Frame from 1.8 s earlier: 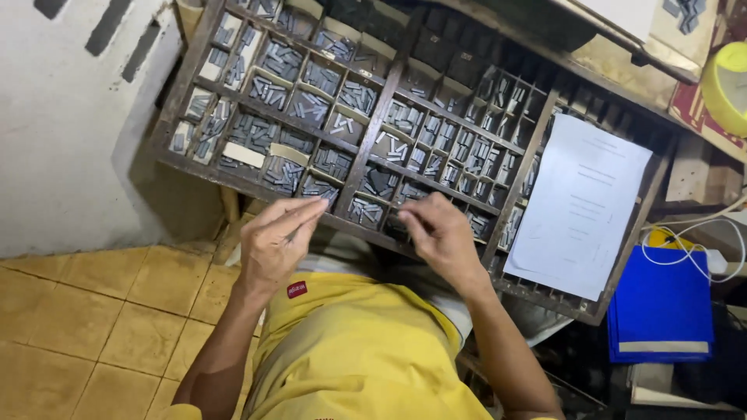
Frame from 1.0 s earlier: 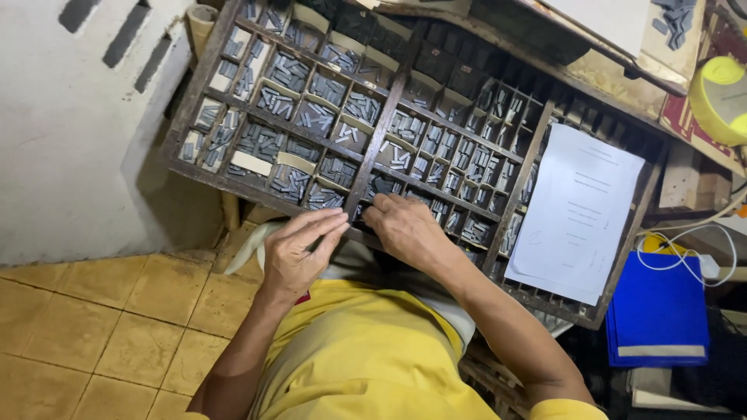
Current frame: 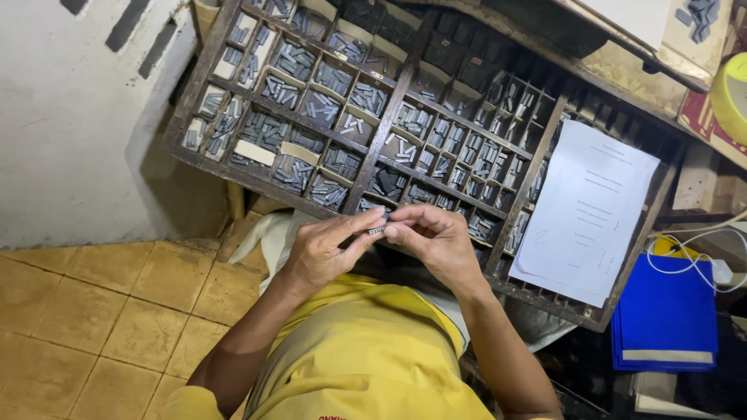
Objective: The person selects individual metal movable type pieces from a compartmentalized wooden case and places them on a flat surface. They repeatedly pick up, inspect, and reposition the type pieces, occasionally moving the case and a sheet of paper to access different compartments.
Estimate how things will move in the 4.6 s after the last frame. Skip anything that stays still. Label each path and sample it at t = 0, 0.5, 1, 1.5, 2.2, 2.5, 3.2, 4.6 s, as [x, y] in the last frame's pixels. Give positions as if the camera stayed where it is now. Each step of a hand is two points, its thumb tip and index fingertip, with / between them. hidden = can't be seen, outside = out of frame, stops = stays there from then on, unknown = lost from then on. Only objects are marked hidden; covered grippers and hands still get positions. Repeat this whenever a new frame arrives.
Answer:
row of metal type pieces: [376, 231] [375, 228] [381, 229] [406, 215] outside outside outside outside
left hand: [377, 230]/[385, 210] [377, 229]/[379, 206] [373, 234]/[392, 204] [390, 229]/[406, 192] [384, 203]/[385, 167] [384, 203]/[386, 170] [385, 201]/[388, 172] [384, 202]/[390, 180]
right hand: [387, 231]/[391, 213] [388, 229]/[386, 216] [379, 229]/[387, 208] [404, 229]/[407, 212] outside outside outside outside

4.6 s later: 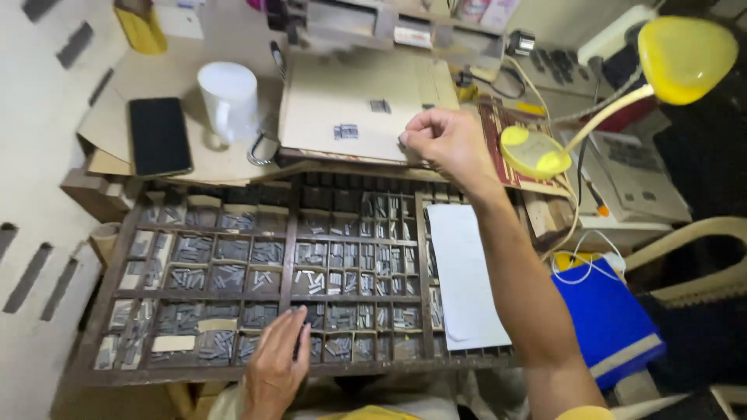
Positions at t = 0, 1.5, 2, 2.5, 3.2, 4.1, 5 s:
thin metal type spacer: [403, 142] [362, 133] [362, 135] [357, 131] hidden hidden hidden
left hand: [308, 331]/[305, 311] [345, 194]/[318, 140] [345, 187]/[329, 132] [342, 184]/[329, 131] [228, 233]/[216, 209] [192, 379]/[186, 378] [299, 394]/[314, 375]
right hand: [402, 142]/[404, 145] [371, 132]/[359, 113] [373, 138]/[358, 119] [378, 134]/[362, 107] [368, 196]/[362, 189] [207, 351]/[205, 345] [314, 380]/[294, 354]

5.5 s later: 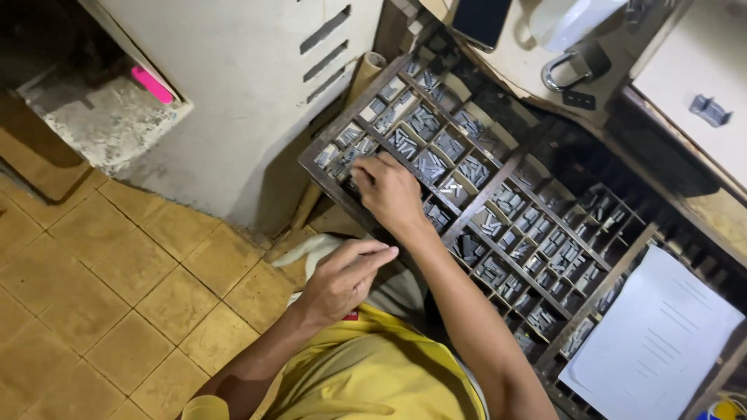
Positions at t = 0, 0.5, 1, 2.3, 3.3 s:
small bunch of metal type pieces: hidden hidden hidden [453, 258] [469, 276]
left hand: [377, 259]/[398, 252] [358, 227]/[370, 225] [425, 266]/[444, 256] [448, 265]/[458, 247] [467, 277]/[476, 268]
right hand: [356, 172]/[354, 166] [370, 181]/[370, 194] [463, 265]/[459, 247] [515, 240]/[515, 240] [487, 290]/[485, 284]

